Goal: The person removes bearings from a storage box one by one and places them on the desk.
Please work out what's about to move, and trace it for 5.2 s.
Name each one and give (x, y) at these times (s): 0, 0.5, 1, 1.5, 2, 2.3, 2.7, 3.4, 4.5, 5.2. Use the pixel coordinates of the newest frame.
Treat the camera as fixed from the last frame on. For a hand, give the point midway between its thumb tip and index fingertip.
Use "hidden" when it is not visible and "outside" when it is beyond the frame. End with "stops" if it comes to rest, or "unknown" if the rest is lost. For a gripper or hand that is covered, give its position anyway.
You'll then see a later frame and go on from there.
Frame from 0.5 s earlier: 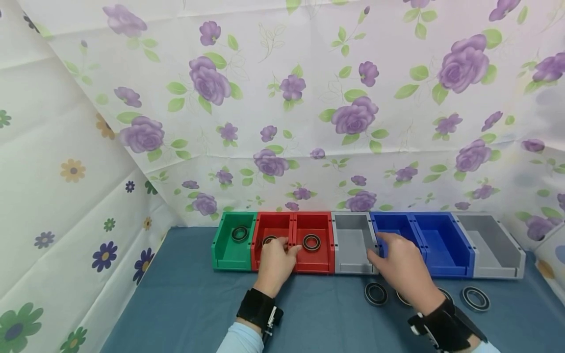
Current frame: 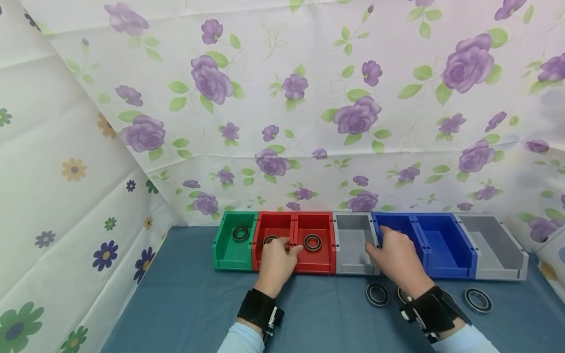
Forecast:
left hand: (293, 240) (293, 240) (293, 240) (293, 229) (315, 226) (321, 235) (322, 241) (321, 246) (319, 242) (319, 232)
right hand: (368, 234) (370, 246) stops

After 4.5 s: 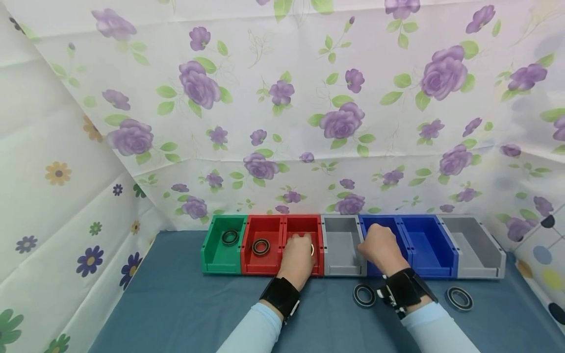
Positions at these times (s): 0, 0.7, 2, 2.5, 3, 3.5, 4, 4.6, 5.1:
black and silver ball bearing: (305, 249) (302, 238) (329, 282) (338, 295) stops
left hand: (308, 244) (307, 234) (332, 276) (339, 295) (337, 293) (336, 291) (336, 288) (295, 231) (271, 230)

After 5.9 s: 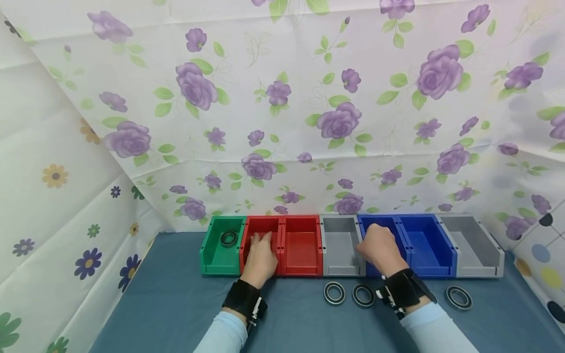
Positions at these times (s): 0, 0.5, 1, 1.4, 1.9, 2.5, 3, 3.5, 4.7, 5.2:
black and silver ball bearing: hidden (261, 245) (265, 246) (264, 246) (265, 239) (270, 232) (280, 236) (287, 250) (307, 292) (306, 293)
left hand: (270, 240) (269, 247) (270, 247) (269, 248) (268, 235) (274, 225) (284, 229) (292, 244) (310, 292) (309, 291)

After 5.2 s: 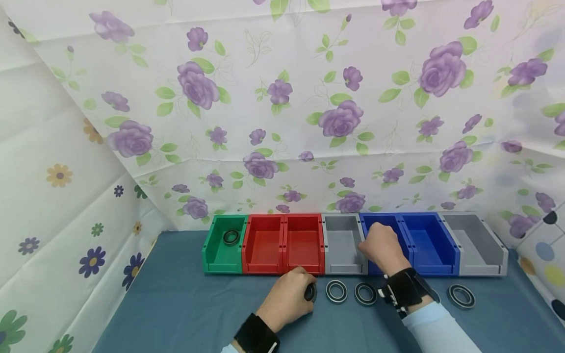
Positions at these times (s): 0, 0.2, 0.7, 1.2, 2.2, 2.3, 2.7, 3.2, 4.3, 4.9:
left hand: (311, 290) (310, 289) (311, 288) (308, 272) (232, 219) (229, 221) (229, 228) (235, 235) stops

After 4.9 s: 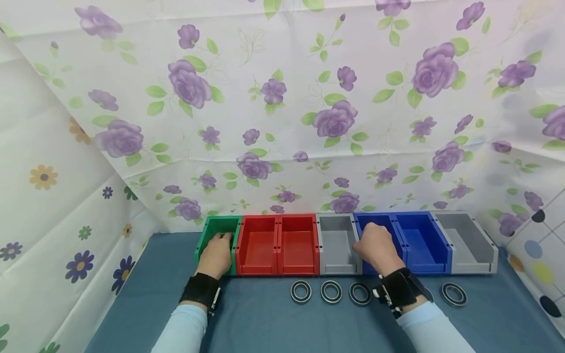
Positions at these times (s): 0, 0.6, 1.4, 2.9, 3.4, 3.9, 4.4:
black and silver ball bearing: (224, 238) (225, 242) (222, 239) (231, 240) (243, 249) (253, 268) (262, 283)
left hand: (228, 240) (228, 243) (225, 234) (236, 233) (249, 241) (259, 263) (267, 278)

